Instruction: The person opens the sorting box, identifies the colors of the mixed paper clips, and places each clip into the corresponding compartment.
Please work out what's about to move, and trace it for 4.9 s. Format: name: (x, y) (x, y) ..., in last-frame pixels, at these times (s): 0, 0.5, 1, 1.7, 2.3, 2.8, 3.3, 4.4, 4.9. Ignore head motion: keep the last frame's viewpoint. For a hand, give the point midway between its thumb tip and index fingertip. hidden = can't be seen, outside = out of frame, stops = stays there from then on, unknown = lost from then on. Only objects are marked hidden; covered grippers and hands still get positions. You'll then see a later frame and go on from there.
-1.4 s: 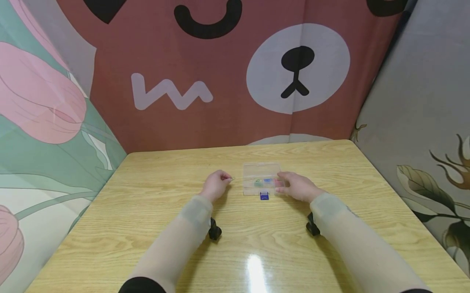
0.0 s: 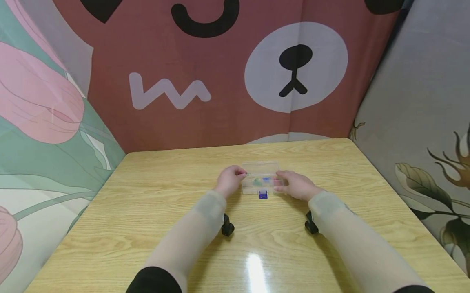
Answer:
clear plastic sorting box with blue latch: (261, 180) (261, 180) (261, 180) (261, 180) (261, 180) (261, 180) (261, 180) (259, 181) (252, 183)
small green paper clip: (249, 175) (255, 176) (257, 177) (259, 177) (258, 178) (258, 181) hidden hidden hidden
left hand: (247, 175) (252, 174) (255, 174) (259, 175) (259, 176) (259, 177) (256, 176) (247, 184) (239, 186)

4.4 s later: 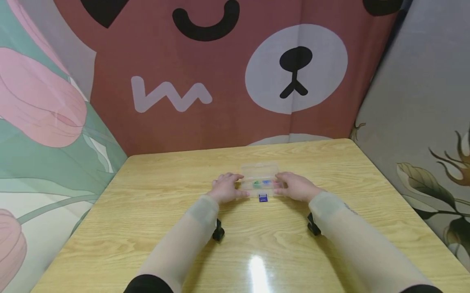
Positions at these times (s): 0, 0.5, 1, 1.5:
clear plastic sorting box with blue latch: (261, 182) (253, 184) (243, 187) (241, 188)
left hand: (248, 185) (241, 187) (230, 190) (228, 191)

